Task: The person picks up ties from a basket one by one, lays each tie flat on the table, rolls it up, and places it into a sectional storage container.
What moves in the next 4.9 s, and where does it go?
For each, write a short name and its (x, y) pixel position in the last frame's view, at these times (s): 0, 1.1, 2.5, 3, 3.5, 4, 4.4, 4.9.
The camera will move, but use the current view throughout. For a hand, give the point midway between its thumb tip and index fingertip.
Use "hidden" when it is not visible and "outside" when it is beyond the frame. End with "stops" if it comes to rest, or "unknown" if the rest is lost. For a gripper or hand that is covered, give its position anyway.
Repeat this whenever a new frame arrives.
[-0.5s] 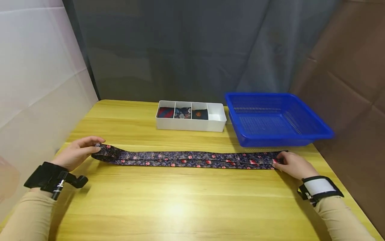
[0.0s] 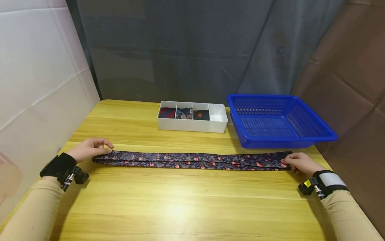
dark floral necktie: (196, 161) (203, 160) (214, 161) (218, 162) (220, 161) (221, 162) stops
left hand: (115, 150) (117, 148) (118, 139) (135, 142) (139, 150) (136, 149) (133, 145) (143, 140)
right hand: (288, 164) (287, 160) (129, 163) (136, 157) (137, 163) (139, 163) (140, 162) (145, 162)

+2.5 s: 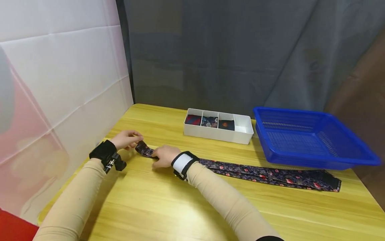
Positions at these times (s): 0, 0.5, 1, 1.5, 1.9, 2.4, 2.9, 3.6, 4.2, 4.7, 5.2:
dark floral necktie: (236, 171) (240, 171) (243, 171) (244, 172) (244, 172) (246, 172) (251, 173) (251, 173) (251, 173) (245, 170) (250, 171)
left hand: (148, 139) (162, 143) (165, 151) (163, 150) (160, 146) (170, 143) (181, 146) (178, 153) (176, 147) (177, 142) (191, 145)
right hand: (156, 162) (162, 157) (163, 163) (165, 163) (165, 162) (170, 163) (181, 162) (184, 167) (181, 164) (179, 162) (188, 161)

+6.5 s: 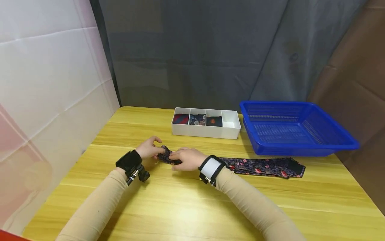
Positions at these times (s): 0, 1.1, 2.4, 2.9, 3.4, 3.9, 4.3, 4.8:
dark floral necktie: (235, 165) (242, 165) (233, 165) (177, 156) (182, 161) (183, 158) (182, 158) (169, 156)
left hand: (168, 147) (186, 149) (170, 146) (179, 145) (190, 150) (189, 155) (181, 158) (169, 156)
right hand: (175, 163) (188, 162) (179, 165) (187, 165) (192, 164) (193, 165) (192, 165) (180, 163)

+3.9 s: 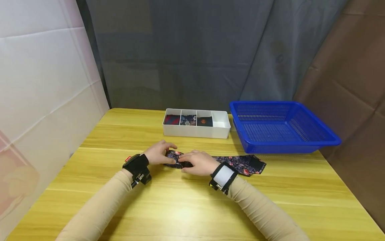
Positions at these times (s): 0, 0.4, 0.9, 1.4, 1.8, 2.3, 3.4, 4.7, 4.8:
dark floral necktie: (174, 159) (173, 159) (160, 157) (163, 151) (175, 154) (194, 158) (175, 156) (171, 150) (174, 150)
left hand: (180, 155) (172, 159) (160, 157) (166, 148) (180, 154) (185, 163) (177, 153) (175, 151) (179, 153)
right hand: (184, 165) (183, 165) (171, 164) (172, 161) (184, 163) (218, 159) (185, 158) (180, 162) (182, 163)

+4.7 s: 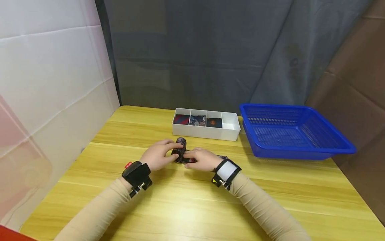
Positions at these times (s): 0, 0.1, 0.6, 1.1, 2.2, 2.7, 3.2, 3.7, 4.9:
dark floral necktie: (180, 149) (184, 150) (198, 157) (200, 158) (194, 153) (192, 156) (182, 151) (189, 158) (192, 163)
left hand: (185, 151) (189, 152) (199, 163) (201, 164) (199, 162) (189, 147) (185, 143) (193, 152) (197, 167)
right hand: (188, 161) (191, 163) (213, 167) (221, 165) (203, 166) (204, 165) (192, 162) (195, 167) (209, 155)

